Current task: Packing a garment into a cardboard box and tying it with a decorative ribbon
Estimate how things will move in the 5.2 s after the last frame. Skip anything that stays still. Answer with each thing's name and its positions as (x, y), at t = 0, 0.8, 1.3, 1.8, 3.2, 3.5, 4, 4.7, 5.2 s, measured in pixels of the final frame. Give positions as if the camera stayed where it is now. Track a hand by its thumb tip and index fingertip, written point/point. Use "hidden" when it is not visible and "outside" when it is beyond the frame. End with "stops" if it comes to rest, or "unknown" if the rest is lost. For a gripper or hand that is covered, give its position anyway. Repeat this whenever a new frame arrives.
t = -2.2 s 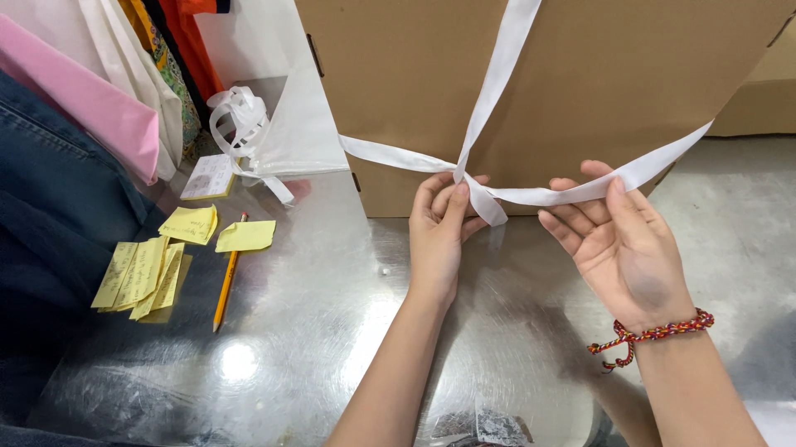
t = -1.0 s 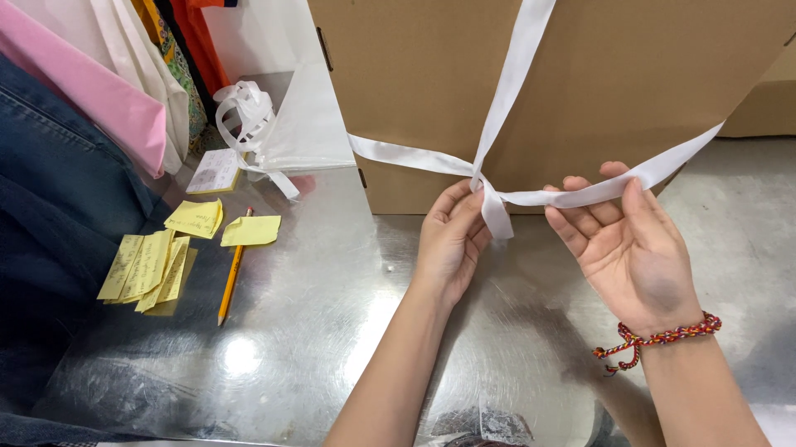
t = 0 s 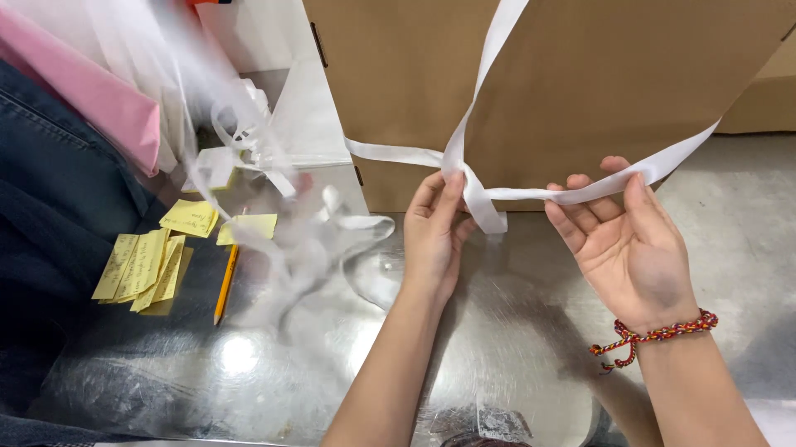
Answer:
long white ribbon: (458, 171) (434, 177) (408, 173) (443, 205) (421, 155) (414, 148) (430, 225) (487, 273) (508, 276)
loose tangle of white ribbon: (286, 242) (286, 242) (286, 242) (286, 242) (237, 54) (266, 96) (260, 103) stops
left hand: (456, 176)/(461, 180) (434, 173)/(433, 168) (380, 140)/(402, 163) (436, 160)/(453, 157) (214, 16)/(217, 2) (239, 57)/(236, 70) (392, 170)/(432, 188) (433, 250)/(402, 236) (698, 53)/(754, 48)
right hand: (635, 177)/(606, 166) (636, 175)/(609, 163) (658, 166)/(634, 149) (470, 187)/(440, 201) (443, 136)/(406, 157) (436, 128)/(401, 151) (497, 202)/(450, 204) (669, 319)/(633, 307) (636, 324)/(597, 309)

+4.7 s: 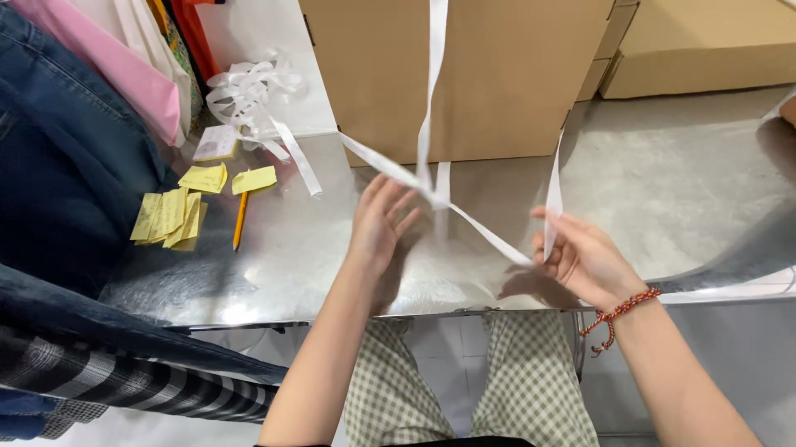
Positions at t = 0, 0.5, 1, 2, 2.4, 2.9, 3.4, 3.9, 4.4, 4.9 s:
long white ribbon: (439, 201) (442, 181) (430, 227) (414, 231) (415, 201) (417, 178) (446, 183) (468, 168) (470, 153) (483, 183)
left hand: (397, 179)/(377, 180) (504, 33)/(525, 29) (395, 199)/(382, 207) (314, 128)/(318, 131) (277, 96)/(283, 98) (296, 120)/(300, 126) (424, 152)/(437, 150) (483, 149)/(481, 167) (488, 113)/(498, 141) (479, 133)/(507, 146)
right hand: (556, 217)/(536, 214) (532, 218)/(511, 215) (550, 205)/(550, 229) (593, 109)/(584, 111) (615, 78)/(611, 85) (637, 115)/(632, 114) (556, 185)/(536, 173) (485, 222)/(475, 208) (439, 282)/(429, 254) (514, 416)/(489, 376)

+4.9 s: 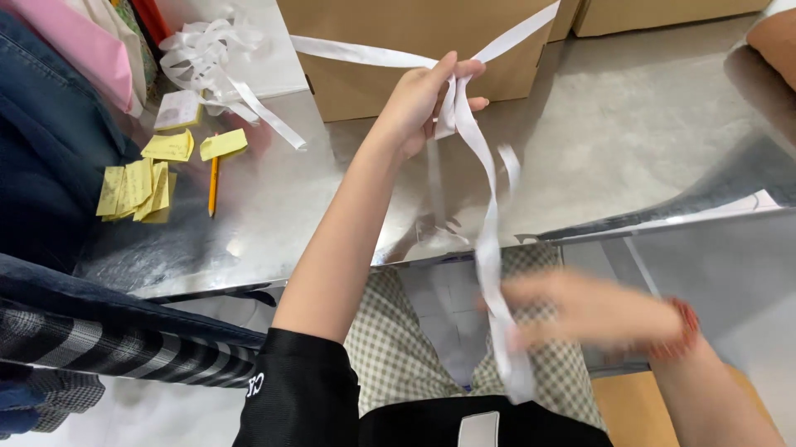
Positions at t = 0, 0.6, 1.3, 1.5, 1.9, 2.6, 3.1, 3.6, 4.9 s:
long white ribbon: (463, 106) (455, 82) (457, 128) (463, 153) (470, 188) (485, 226) (470, 220) (457, 188) (422, 116)
left hand: (455, 53)/(484, 69) (443, 43)/(473, 53) (446, 87)/(476, 100) (447, 113)/(476, 133) (475, 178)/(506, 192) (462, 282)/(469, 281) (409, 147)/(433, 135) (437, 160)/(460, 161) (430, 72)/(470, 83)
right hand: (507, 329)/(480, 300) (433, 161)/(439, 174) (481, 61)/(466, 74) (473, 67)/(450, 85) (453, 127)/(436, 168) (484, 165)/(447, 185) (466, 176)/(438, 198) (469, 121)/(444, 139) (407, 110)/(419, 141)

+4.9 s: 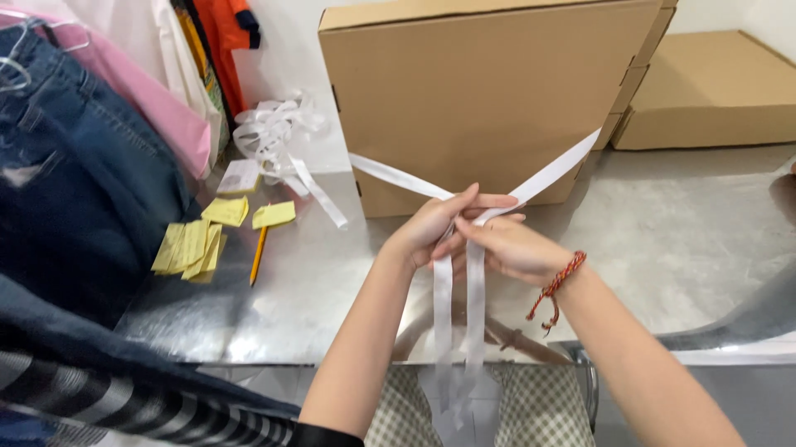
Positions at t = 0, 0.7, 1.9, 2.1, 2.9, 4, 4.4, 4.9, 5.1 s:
long white ribbon: (463, 223) (488, 220) (476, 225) (471, 217) (468, 188) (473, 183) (470, 196) stops
left hand: (474, 185)/(511, 196) (481, 188)/(517, 205) (489, 206)/(501, 217) (488, 214)/(490, 231) (453, 189)/(468, 200) outside outside (401, 161)/(403, 158) (466, 94)/(459, 97)
right hand: (450, 219)/(458, 246) (535, 141)/(518, 146) (447, 194)/(454, 199) (433, 198)/(435, 201) (485, 186)/(490, 195) (490, 192)/(493, 212) (491, 194)/(494, 212) (494, 192)/(493, 202) (496, 192)/(495, 203)

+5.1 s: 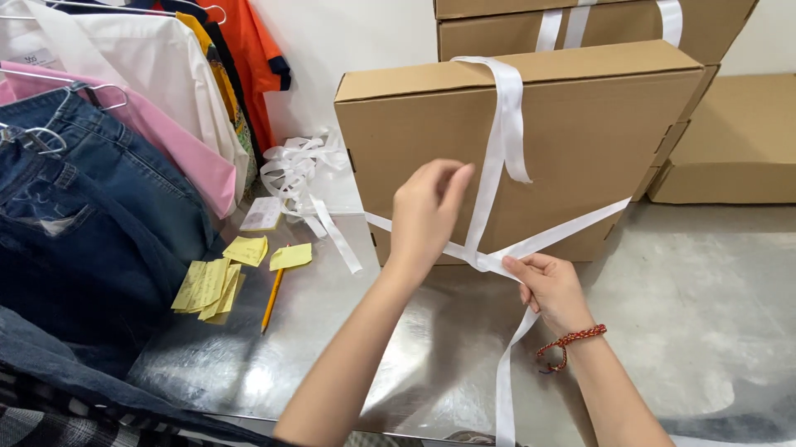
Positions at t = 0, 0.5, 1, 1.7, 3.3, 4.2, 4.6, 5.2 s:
brown cardboard box: (507, 155) (507, 155) (507, 155) (507, 155) (507, 155) (507, 146) (488, 143) (490, 170)
long white ribbon: (481, 260) (480, 259) (478, 261) (494, 243) (493, 202) (484, 200) (470, 189) (466, 233)
left hand: (471, 175)/(465, 175) (516, 55)/(525, 51) (468, 165)/(453, 176) (501, 139)/(481, 142) (485, 68)/(489, 46) (490, 114)/(477, 60) (440, 76)/(415, 84) (405, 123)/(398, 122)
right hand: (507, 260)/(507, 270) (503, 259)/(502, 274) (506, 258)/(504, 268) (509, 248)/(507, 260) (481, 238)/(475, 246) (468, 274)/(461, 276) (479, 272)/(484, 266) (507, 224)/(496, 229)

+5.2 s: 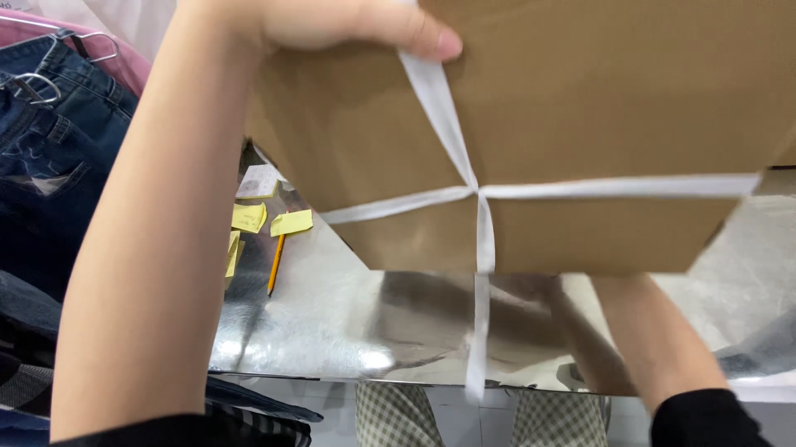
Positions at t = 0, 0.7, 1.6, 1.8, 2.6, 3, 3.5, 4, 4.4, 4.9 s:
brown cardboard box: (510, 124) (536, 218) (516, 280) stops
long white ribbon: (479, 191) (513, 141) (499, 269) (505, 290) (499, 245) (489, 232) (493, 240) stops
left hand: (448, 61)/(429, 68) (469, 253)/(484, 137) (519, 391)/(522, 351) (516, 379)/(514, 340) (508, 311)/(489, 263) (490, 266)/(498, 238) (483, 252)/(481, 202) (489, 246)/(497, 182) (484, 225)/(484, 188) (494, 206)/(481, 182)
right hand: (510, 187)/(499, 194) (616, 59)/(548, 66) (594, 328)/(546, 315) (603, 406)/(553, 400) (460, 183)/(456, 180) (479, 114)/(473, 99) (502, 200)/(494, 172) (493, 173)/(487, 172) (500, 161)/(495, 163) (498, 184)/(490, 187)

